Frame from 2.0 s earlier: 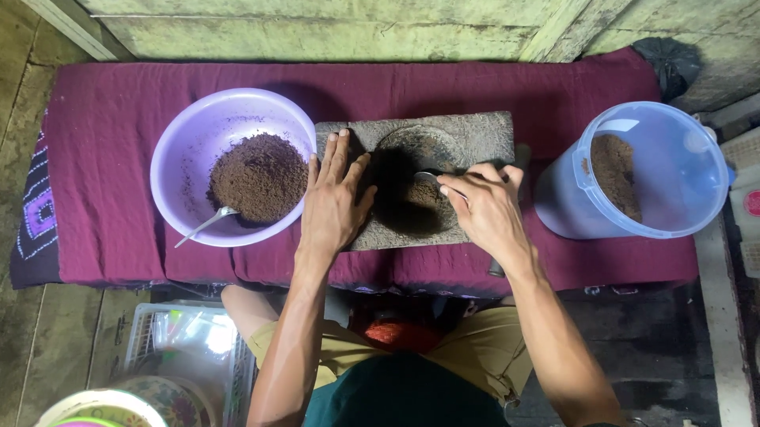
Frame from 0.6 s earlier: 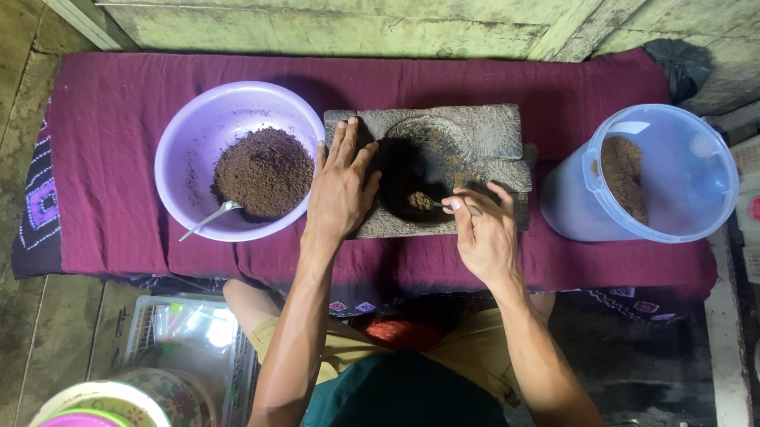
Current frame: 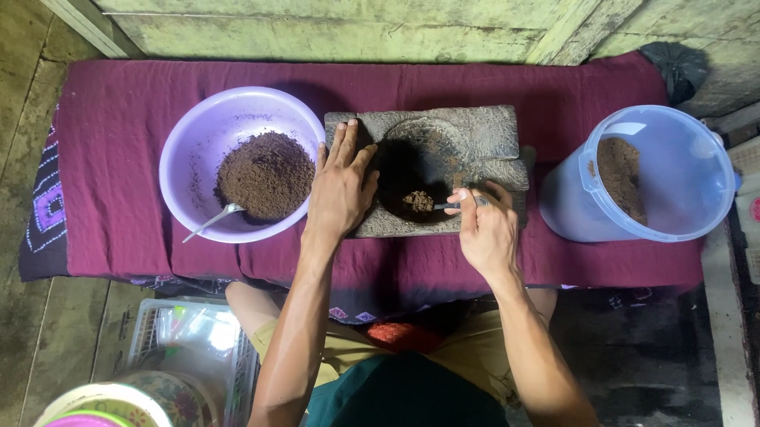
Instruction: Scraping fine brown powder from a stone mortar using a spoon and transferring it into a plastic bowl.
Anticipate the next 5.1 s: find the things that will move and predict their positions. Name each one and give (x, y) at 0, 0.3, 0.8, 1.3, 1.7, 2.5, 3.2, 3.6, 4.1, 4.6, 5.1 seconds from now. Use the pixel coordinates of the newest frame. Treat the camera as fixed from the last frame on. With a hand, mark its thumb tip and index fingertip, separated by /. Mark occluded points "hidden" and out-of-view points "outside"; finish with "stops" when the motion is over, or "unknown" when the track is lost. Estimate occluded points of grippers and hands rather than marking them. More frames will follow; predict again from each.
metal spoon: (446, 205) (445, 203) (445, 192) (461, 171) (496, 124) (472, 120) (259, 126) (227, 134) (222, 153) (227, 141) (242, 147)
left hand: (376, 175)/(374, 148) (375, 171)/(375, 146) (368, 163)/(376, 138) (380, 122)/(387, 114) (364, 106)/(405, 96) (395, 116)/(433, 97) (217, 144)/(243, 116) (162, 162)/(179, 143) (192, 168)/(187, 152) (192, 163)/(185, 146) (197, 160)/(194, 139)
right hand: (463, 193)/(446, 212) (467, 187)/(446, 205) (472, 172)/(447, 189) (498, 147)/(468, 164) (544, 86)/(506, 115) (518, 76)/(484, 108) (275, 78)/(263, 113) (230, 106)/(233, 123) (223, 153)/(213, 152) (229, 141)/(222, 138) (245, 138)/(235, 140)

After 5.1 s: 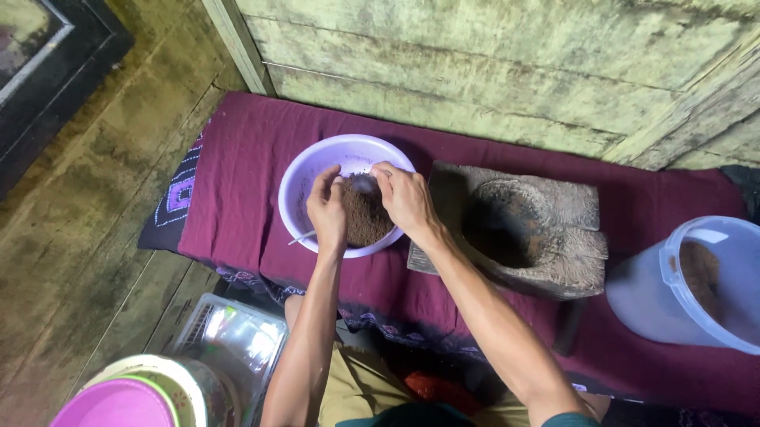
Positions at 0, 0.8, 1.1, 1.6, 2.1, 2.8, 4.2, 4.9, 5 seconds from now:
metal spoon: (373, 177) (442, 173) (543, 207) (543, 242) (514, 251) (496, 247) (497, 267) (500, 256) (503, 258)
rectangular stone mortar: (507, 228) (507, 228) (511, 231) (506, 249) stops
left hand: (336, 179)/(336, 163) (388, 186)/(387, 166) (462, 208)/(463, 179) (468, 246)/(458, 205) (463, 249)/(457, 206) (448, 254)/(455, 212) stops
right hand: (378, 170)/(368, 170) (470, 173)/(451, 168) (556, 220)/(549, 209) (555, 264)/(545, 255) (520, 269)/(510, 260) (506, 265)/(496, 255) (506, 271)/(495, 278) (511, 261)/(497, 264) (521, 264)/(505, 268)

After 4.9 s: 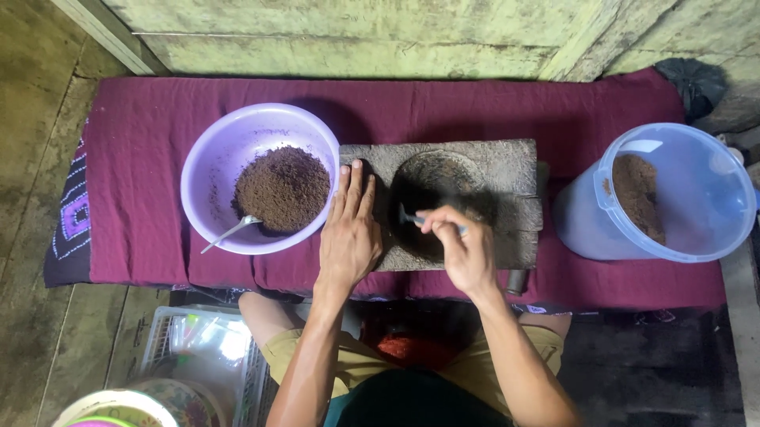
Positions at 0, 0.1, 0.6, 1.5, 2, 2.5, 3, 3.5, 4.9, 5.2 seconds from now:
metal spoon: (424, 221) (428, 223) (422, 206) (456, 193) (443, 193) (432, 208) (440, 240) (446, 229) (461, 217) (453, 219)
left hand: (370, 228)/(373, 179) (370, 227)/(373, 179) (368, 227)/(372, 179) (384, 218)/(377, 177) stops
right hand: (437, 224)/(423, 231) (447, 226)/(432, 233) (445, 211)/(425, 215) (458, 197)/(449, 198) (454, 201)/(441, 197) (443, 218)/(433, 213) (451, 245)/(443, 240) (455, 234)/(448, 230) (474, 229)/(460, 222) (463, 224)/(455, 220)

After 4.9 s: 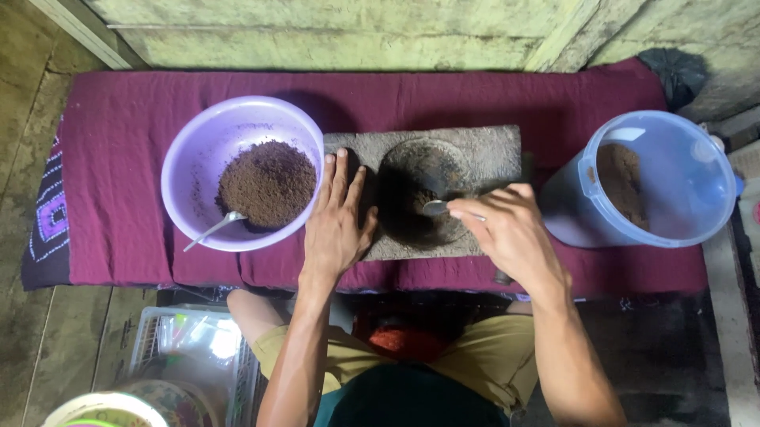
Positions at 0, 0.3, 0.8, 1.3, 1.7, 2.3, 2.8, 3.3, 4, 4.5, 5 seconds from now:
metal spoon: (446, 209) (439, 211) (428, 209) (423, 219) (415, 209) (412, 202) (421, 196) (426, 183) (416, 191) (437, 196) (430, 222)
right hand: (460, 220)/(446, 213) (449, 216)/(441, 212) (437, 216)/(429, 213) (432, 217)/(423, 219) (423, 217)/(419, 216) (420, 204)/(412, 201) (426, 197)/(420, 193) (437, 191)/(426, 191) (427, 202)/(413, 199) (448, 207)/(441, 199) (433, 235)/(430, 230)

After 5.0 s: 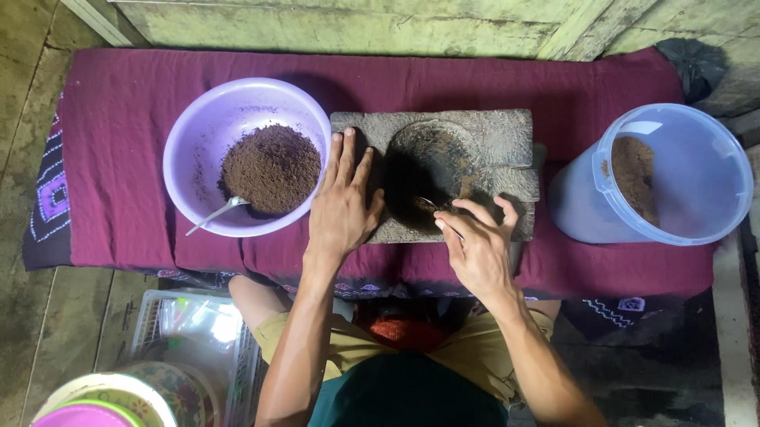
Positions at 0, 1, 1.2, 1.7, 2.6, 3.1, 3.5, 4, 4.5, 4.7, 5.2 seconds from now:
metal spoon: (437, 210) (446, 201) (446, 199) (449, 200) (461, 178) (503, 131) (488, 123) (359, 115) (247, 126) (227, 133) (232, 133)
left hand: (383, 196)/(372, 153) (385, 181)/(372, 139) (384, 180)/(371, 139) (384, 181)/(372, 140) (387, 135)/(384, 113) (378, 104)/(417, 101) (389, 110)/(438, 99) (287, 118)/(325, 95) (168, 145)/(187, 132) (200, 153)/(195, 140) (206, 165)/(196, 149)
right hand: (439, 223)/(436, 218) (444, 202)/(445, 206) (443, 200)/(447, 207) (456, 196)/(451, 207) (492, 154)/(473, 169) (557, 95)/(526, 123) (542, 80)/(514, 112) (396, 60)/(379, 97) (244, 109)/(246, 118) (228, 131)/(214, 129) (236, 134)/(223, 130)

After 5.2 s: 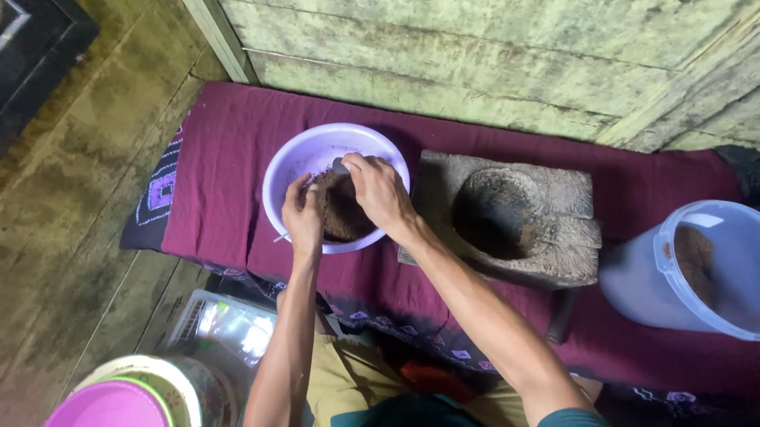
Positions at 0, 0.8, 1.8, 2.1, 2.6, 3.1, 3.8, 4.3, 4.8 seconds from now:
metal spoon: (347, 165) (358, 174) (512, 176) (547, 208) (531, 233) (500, 240) (496, 247) (507, 247) (502, 250)
rectangular stone mortar: (501, 218) (501, 218) (501, 218) (501, 219) (502, 226) stops
left hand: (315, 186)/(309, 172) (330, 185)/(325, 171) (445, 195)/(445, 172) (461, 210)/(456, 181) (456, 223)/(452, 192) (451, 228)/(451, 195) stops
right hand: (350, 166)/(340, 161) (360, 174)/(350, 172) (536, 181)/(523, 173) (556, 226)/(541, 219) (541, 246)/(531, 241) (506, 243)/(496, 244) (499, 250)/(488, 244) (520, 251)/(505, 242) (510, 258)/(497, 253)

